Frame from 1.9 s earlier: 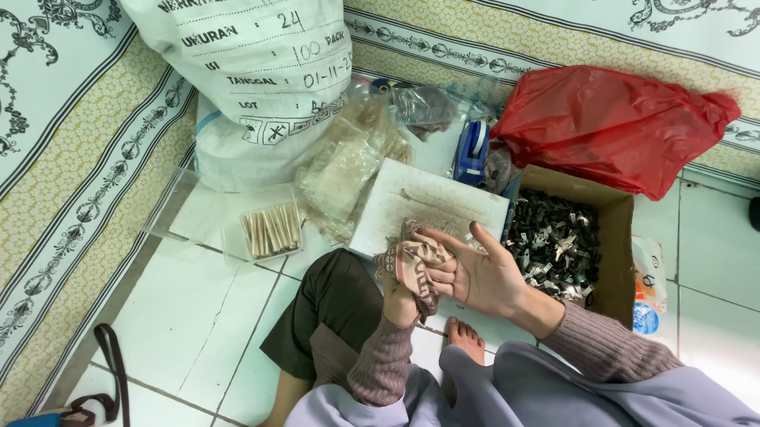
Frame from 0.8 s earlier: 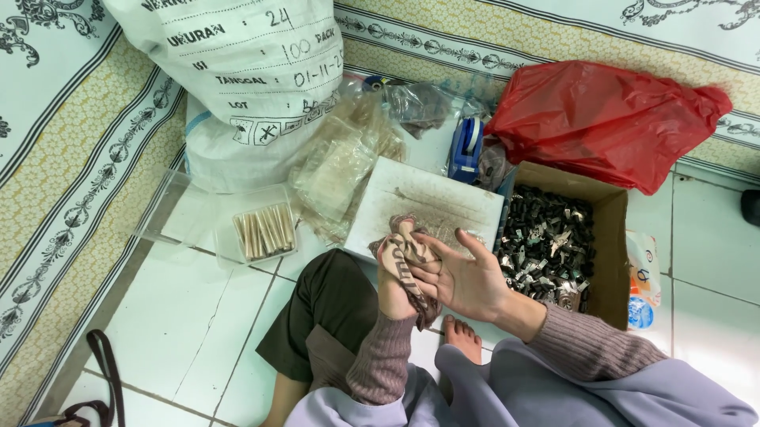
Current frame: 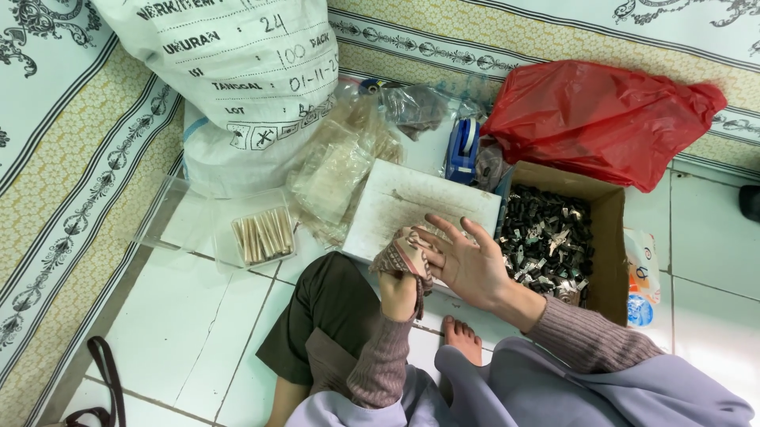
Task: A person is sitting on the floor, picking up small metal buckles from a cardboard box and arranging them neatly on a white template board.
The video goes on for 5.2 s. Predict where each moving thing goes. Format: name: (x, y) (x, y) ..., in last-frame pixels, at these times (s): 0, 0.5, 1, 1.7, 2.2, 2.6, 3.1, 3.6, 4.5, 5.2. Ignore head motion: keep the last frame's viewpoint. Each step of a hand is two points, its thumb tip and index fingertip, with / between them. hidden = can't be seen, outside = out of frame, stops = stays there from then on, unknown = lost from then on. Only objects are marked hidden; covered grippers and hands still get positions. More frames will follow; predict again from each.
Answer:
brown patterned cloth: (405, 259) (407, 266) (386, 235) (400, 265) (412, 279) (422, 284) (411, 287) (424, 266) stops
left hand: (423, 254)/(419, 246) (408, 257)/(407, 250) (404, 254)/(410, 262) (380, 234)/(414, 231) (420, 260)/(426, 264) (419, 261)/(428, 263) (400, 254)/(414, 252) (408, 257)/(422, 251) (429, 265)/(421, 257) (429, 271)/(413, 260)
right hand: (468, 218)/(428, 214) (451, 229)/(414, 228) (446, 225)/(403, 245) (429, 245)/(408, 253) (424, 254)/(416, 243) (439, 237)/(446, 264) (423, 258)/(416, 256) (436, 235)/(437, 251) (433, 243)/(439, 265) (429, 245)/(434, 267)

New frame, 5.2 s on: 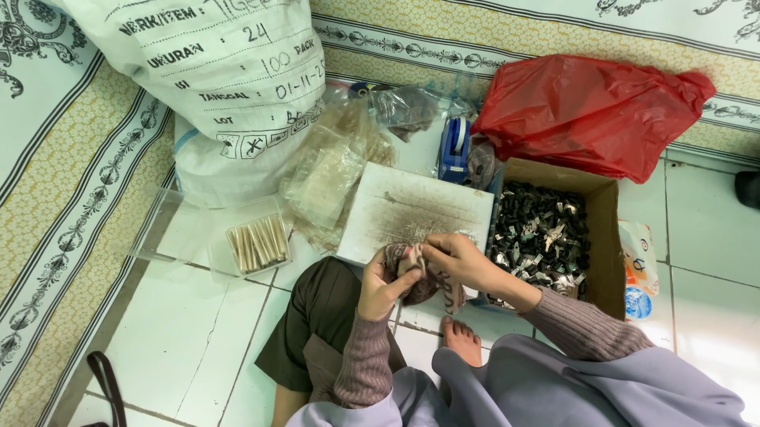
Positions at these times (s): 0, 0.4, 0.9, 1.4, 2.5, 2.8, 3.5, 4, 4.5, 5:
brown patterned cloth: (418, 272) (401, 278) (421, 259) (403, 266) (410, 262) (430, 267) (432, 254) (424, 236) (420, 250) (413, 233)
left hand: (423, 271)/(408, 260) (398, 252)/(399, 259) (417, 254)/(409, 248) (391, 254)/(403, 271) (409, 260)/(405, 248) (413, 259)/(401, 269) (388, 242)/(397, 272) (412, 257)/(403, 261) (437, 269)/(403, 230) (421, 256)/(413, 223)
right hand: (422, 245)/(429, 267) (416, 268)/(410, 260) (430, 223)/(439, 253) (420, 266)/(407, 247) (426, 243)/(419, 240) (442, 220)/(444, 234) (453, 210)/(444, 234) (458, 208)/(445, 222) (431, 238)/(436, 259) (424, 243)/(423, 223)

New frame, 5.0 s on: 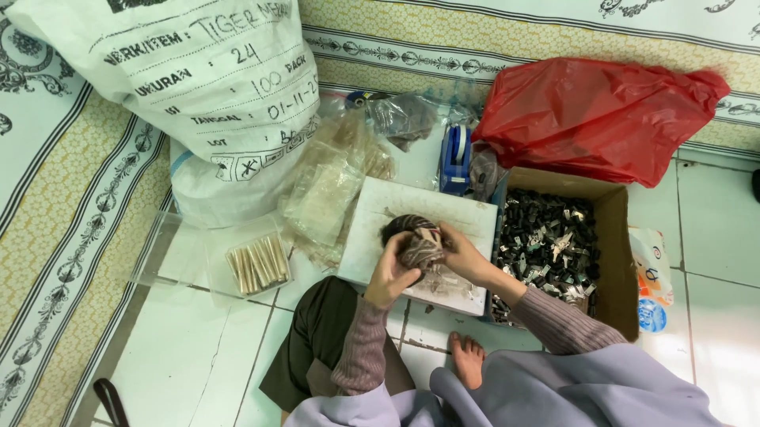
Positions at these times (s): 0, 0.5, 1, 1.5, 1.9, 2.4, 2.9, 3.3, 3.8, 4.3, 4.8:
brown patterned cloth: (416, 242) (396, 163) (408, 159) stops
left hand: (422, 271)/(414, 237) (400, 178)/(401, 165) (450, 196)/(449, 177) (515, 285)/(519, 267) (499, 304)/(509, 267) (515, 276)/(512, 260) (511, 300)/(509, 271) (519, 290)/(522, 269) (506, 299)/(516, 261) (502, 293)/(509, 281) (502, 279)/(506, 277)
right hand: (426, 255)/(424, 235) (422, 173)/(415, 144) (490, 179)/(492, 166) (526, 279)/(539, 264) (503, 302)/(515, 275) (562, 276)/(576, 276) (517, 295)/(519, 289) (559, 269)/(556, 263) (531, 291)/(532, 272) (531, 290)/(527, 267) (520, 301)/(522, 282)

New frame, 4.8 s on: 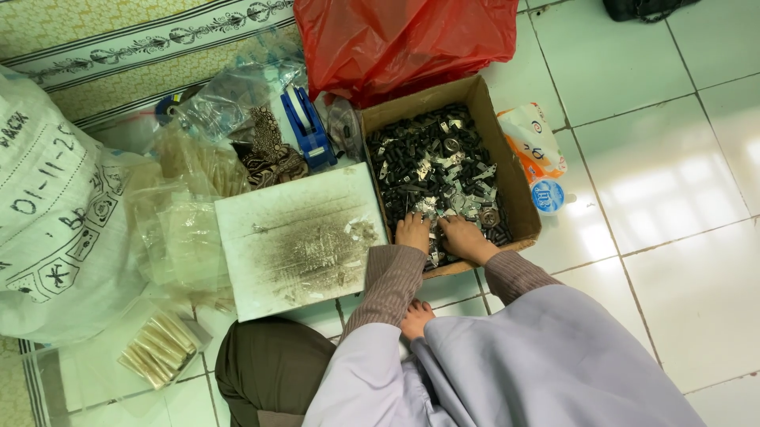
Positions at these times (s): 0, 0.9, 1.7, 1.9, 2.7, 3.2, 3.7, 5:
small metal buckle: hidden hidden hidden hidden (436, 193) (395, 198) (349, 216) (346, 208)
left hand: (424, 227)/(427, 223) (418, 208)/(401, 182) (430, 220)/(432, 223) (437, 229)/(434, 211) (433, 198)/(431, 193) (387, 201)/(389, 200) (346, 222)/(334, 217) (429, 225)/(431, 211)
right hand: (447, 240)/(442, 220) (457, 189)/(461, 188) (486, 175)/(482, 168) (476, 180)/(470, 176) (442, 190)/(440, 187) (399, 199)/(397, 195) (356, 219)/(352, 211) (431, 225)/(438, 218)

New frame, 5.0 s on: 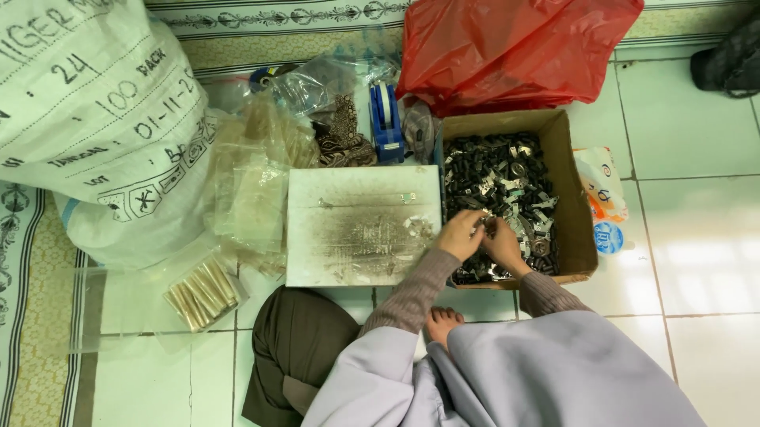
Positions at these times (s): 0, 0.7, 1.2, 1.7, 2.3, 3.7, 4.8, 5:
left hand: (482, 227)/(487, 215) (473, 238)/(475, 233) (479, 236)/(475, 234) (480, 222)/(477, 222) (489, 217)/(480, 217) (492, 216)/(489, 213) (486, 213)/(487, 211) (475, 206)/(476, 205)
right hand: (480, 230)/(488, 225) (483, 251)/(490, 229) (485, 242)/(486, 235) (496, 221)/(493, 220) (502, 211)/(503, 205) (506, 208)/(504, 206) (497, 215)/(494, 214) (503, 208)/(500, 208)

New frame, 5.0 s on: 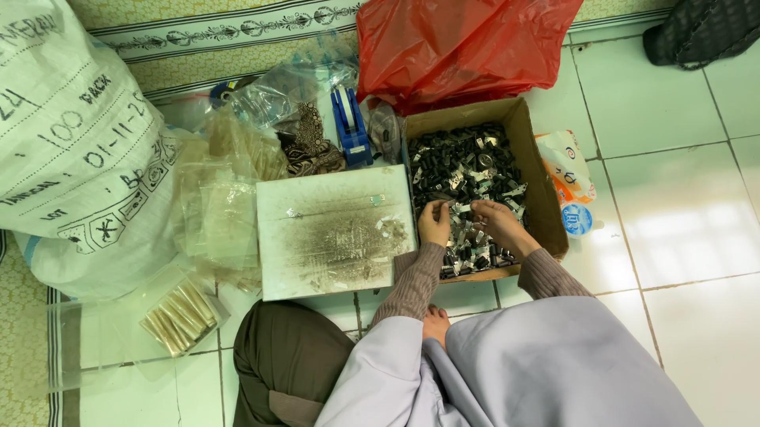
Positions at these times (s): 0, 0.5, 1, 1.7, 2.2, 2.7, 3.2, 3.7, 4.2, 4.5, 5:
small metal buckle: (461, 208) (460, 205) (459, 204) (353, 211) (358, 209) (351, 205) stops
left hand: (445, 205)/(446, 204) (459, 212)/(456, 204) (459, 205)/(457, 202) (358, 213)/(351, 205) (360, 217)/(353, 209) (350, 212)/(344, 198) (352, 212)/(347, 205) (337, 208)/(330, 198) (463, 247)/(458, 228) (449, 245)/(453, 224) (449, 236)/(450, 236)
right hand: (472, 205)/(469, 204) (465, 210)/(464, 203) (463, 206)/(462, 205) (397, 202)/(394, 202) (373, 198)/(374, 195) (361, 201)/(361, 193) (362, 209)/(358, 197) (421, 190)/(420, 177) (457, 246)/(463, 235) (462, 250)/(463, 224) (464, 252)/(461, 233)

